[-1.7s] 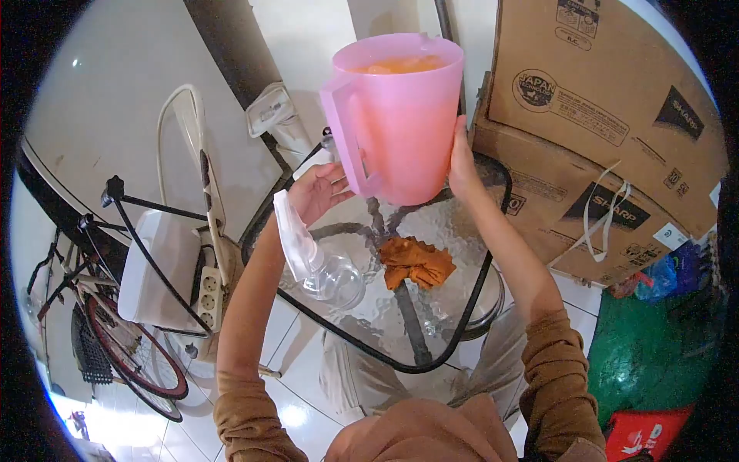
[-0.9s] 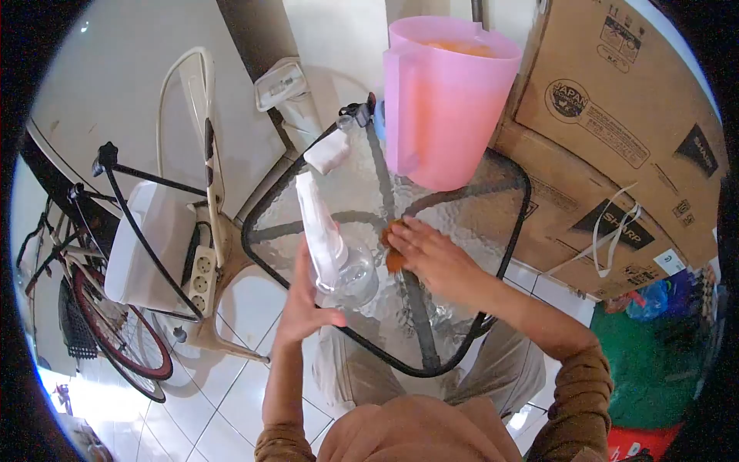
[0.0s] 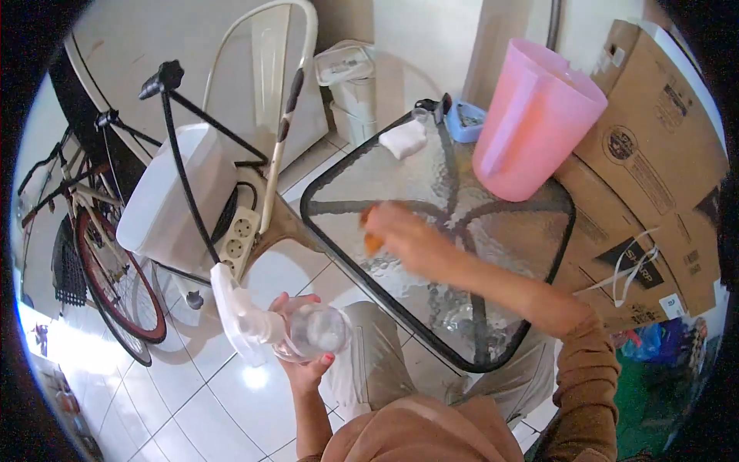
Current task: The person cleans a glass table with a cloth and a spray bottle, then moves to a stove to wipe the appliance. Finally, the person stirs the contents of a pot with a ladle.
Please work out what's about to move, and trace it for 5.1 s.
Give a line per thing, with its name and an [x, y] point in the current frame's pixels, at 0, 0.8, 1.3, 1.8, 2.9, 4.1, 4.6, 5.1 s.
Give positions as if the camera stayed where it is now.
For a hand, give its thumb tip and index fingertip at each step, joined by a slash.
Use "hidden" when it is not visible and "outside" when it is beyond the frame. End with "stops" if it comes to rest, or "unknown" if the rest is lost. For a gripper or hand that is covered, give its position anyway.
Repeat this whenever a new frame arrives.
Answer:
clear spray bottle with white trigger: [293, 328] [291, 321] [305, 333] [306, 325] [317, 262] [356, 216] stops
orange cloth: [373, 231] [434, 304] [335, 229] [349, 202] [455, 312] [475, 336] [499, 308] [549, 227]
left hand: [336, 354]/[280, 294] [325, 340]/[281, 289] [342, 357]/[296, 302] [342, 349]/[296, 296] [367, 288]/[315, 231] [411, 245]/[345, 199] stops
right hand: [392, 227]/[383, 225] [449, 310]/[423, 301] [351, 236]/[331, 223] [360, 202]/[340, 191] [470, 324]/[447, 316] [485, 348]/[472, 333] [510, 314]/[506, 311] [556, 240]/[553, 222]

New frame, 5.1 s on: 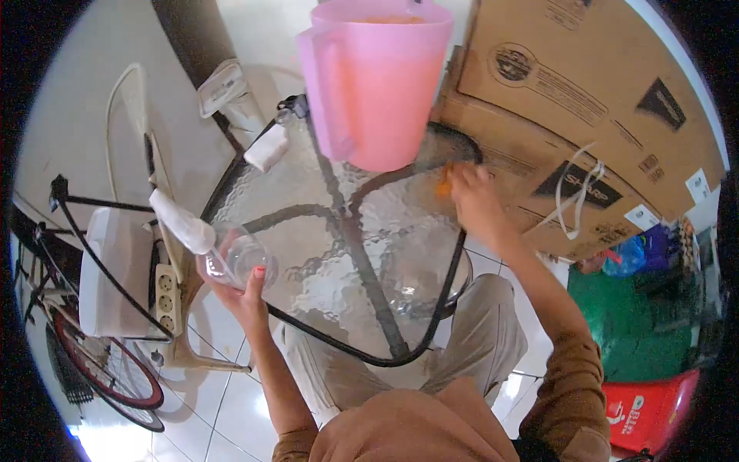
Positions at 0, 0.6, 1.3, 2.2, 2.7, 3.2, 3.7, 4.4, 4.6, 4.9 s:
clear spray bottle with white trigger: [222, 249] [226, 249] [225, 248] [215, 265] stops
orange cloth: [448, 182] [287, 169] hidden [223, 187] [222, 213] [327, 240] [330, 298] [247, 162] [241, 185] [258, 241]
small white packet: [267, 148] [267, 148] [294, 153] [283, 143] stops
left hand: [262, 264]/[204, 242] [268, 266]/[205, 240] [269, 265]/[204, 239] [250, 277]/[194, 261] [244, 280]/[192, 263] [247, 279]/[193, 263] [246, 279]/[198, 259] [251, 276]/[195, 261] stops
right hand: [460, 195]/[450, 176] [306, 173]/[294, 164] [291, 183]/[289, 178] [240, 197]/[234, 195] [250, 218]/[229, 213] [365, 250]/[338, 232] [363, 313]/[330, 303] [264, 168]/[257, 155] [257, 192]/[241, 183] [273, 238]/[259, 222]

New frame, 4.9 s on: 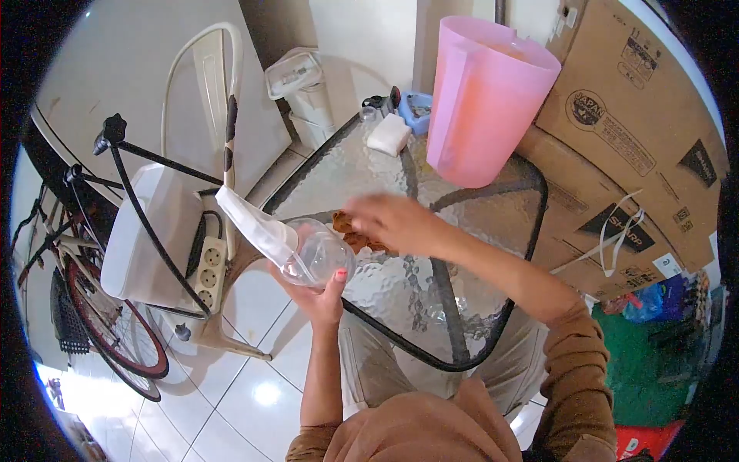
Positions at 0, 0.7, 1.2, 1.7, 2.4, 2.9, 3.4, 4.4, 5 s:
orange cloth: [356, 232] [371, 229] [371, 229] [376, 154] [371, 165] [367, 194] hidden hidden [451, 304]
small white packet: [388, 135] [341, 142] [334, 150] stops
right hand: [363, 231]/[348, 213] [346, 132]/[355, 111] [347, 193]/[342, 181] [387, 160]/[384, 148] [384, 180]/[371, 166] [376, 211]/[345, 198] [377, 154]/[372, 140] [406, 296]/[392, 298] [413, 329]/[403, 317]

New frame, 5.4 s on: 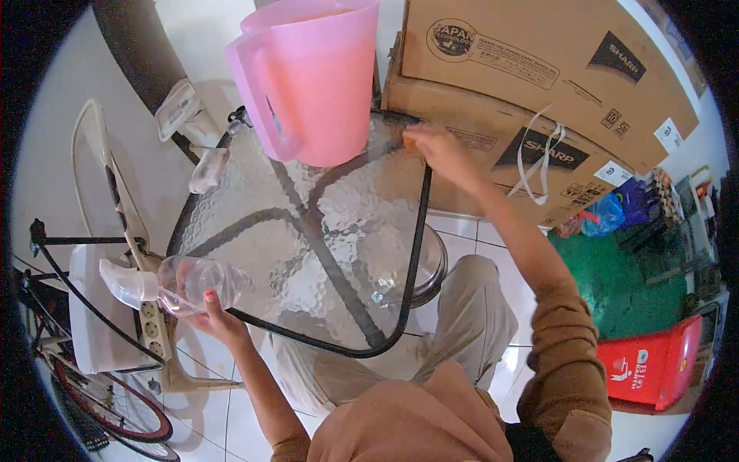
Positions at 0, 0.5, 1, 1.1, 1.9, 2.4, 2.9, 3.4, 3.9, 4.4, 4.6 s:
clear spray bottle with white trigger: [182, 285] [183, 283] [184, 283] [183, 282] [190, 276] [192, 329] outside outside outside [144, 385] [173, 361]
orange cloth: [411, 139] [412, 252] [409, 273] [401, 226] [362, 252] [224, 242] [323, 331] [242, 290] [373, 208] [394, 158] [391, 157]
left hand: [205, 291]/[163, 276] [211, 286]/[164, 277] [214, 286]/[165, 275] [214, 285]/[167, 275] [235, 284]/[184, 283] [233, 320]/[154, 309] outside/[145, 457] outside outside/[132, 451] [208, 380]/[121, 366] [254, 352]/[133, 345]
right hand: [415, 150]/[404, 145] [415, 281]/[402, 278] [413, 303]/[400, 294] [415, 232]/[399, 224] [378, 254]/[357, 254] [235, 242]/[213, 234] [331, 332]/[307, 330] [237, 309]/[225, 305] [369, 216]/[359, 210] [398, 176]/[382, 161] [385, 162]/[381, 149]

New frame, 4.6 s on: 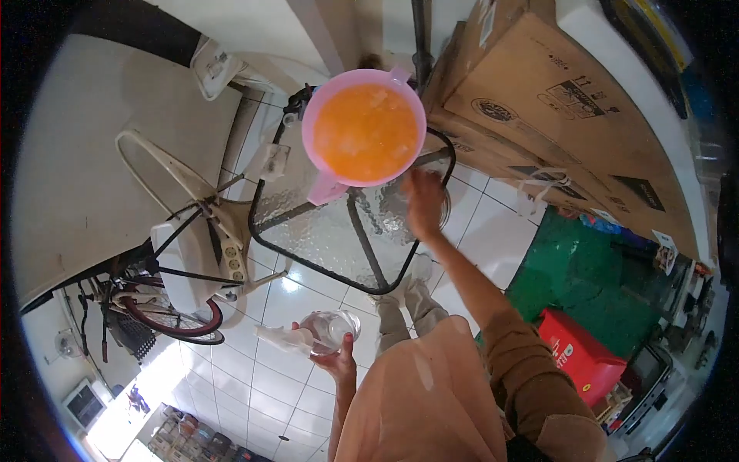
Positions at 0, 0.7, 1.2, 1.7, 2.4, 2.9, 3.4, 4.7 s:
clear spray bottle with white trigger: [319, 334] [320, 300] [269, 288] [245, 299] [265, 308] [466, 366] [615, 376] [692, 329]
orange cloth: [416, 185] [436, 151] [381, 278] [320, 228] [393, 247] [451, 359] [542, 376] [692, 343]
left hand: [349, 333]/[291, 327] [355, 308]/[298, 283] [300, 297]/[252, 272] [271, 305]/[230, 288] [296, 324]/[238, 288] [475, 388]/[459, 344] [594, 397]/[627, 361] [687, 337]/[695, 324]
right hand: [411, 188]/[411, 176] [439, 160]/[432, 139] [380, 290]/[369, 277] [303, 231]/[306, 222] [386, 244]/[388, 236] [452, 350]/[451, 361] [554, 366]/[549, 365] [695, 340]/[691, 340]

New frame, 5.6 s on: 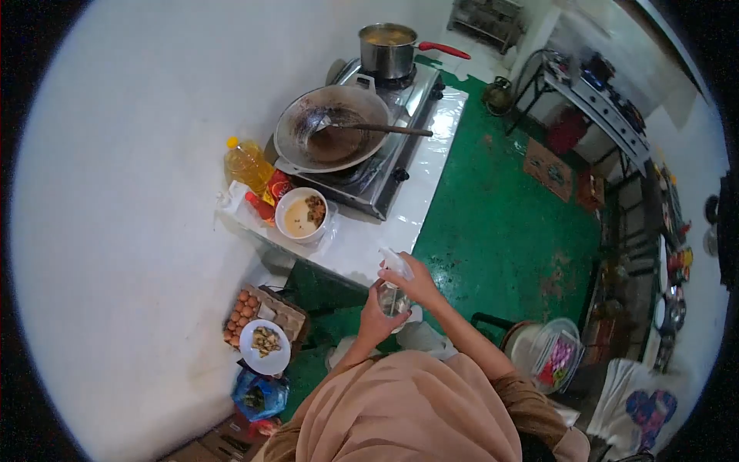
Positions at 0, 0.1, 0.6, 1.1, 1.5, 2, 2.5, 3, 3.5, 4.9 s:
clear spray bottle with white trigger: [394, 289] [399, 268] [404, 219] [437, 174] [448, 144] [447, 131] [439, 142] [440, 152] [444, 165] [434, 237]
orange cloth: hidden hidden hidden hidden hidden hidden [445, 105] [377, 96] [367, 98] [354, 192]
left hand: [409, 312]/[383, 279] [417, 291]/[388, 262] [421, 240]/[394, 218] [454, 187]/[426, 173] [466, 157]/[439, 143] [463, 147]/[436, 132] [459, 145]/[430, 141] [457, 146]/[428, 157] [461, 157]/[433, 170] [456, 227]/[422, 242]
right hand: [382, 273]/[389, 264] [386, 251]/[393, 244] [387, 201]/[396, 202] [421, 156]/[423, 160] [435, 130]/[434, 132] [432, 114]/[433, 118] [444, 107]/[436, 105] [388, 109]/[375, 100] [372, 109]/[360, 105] [372, 198]/[357, 195]

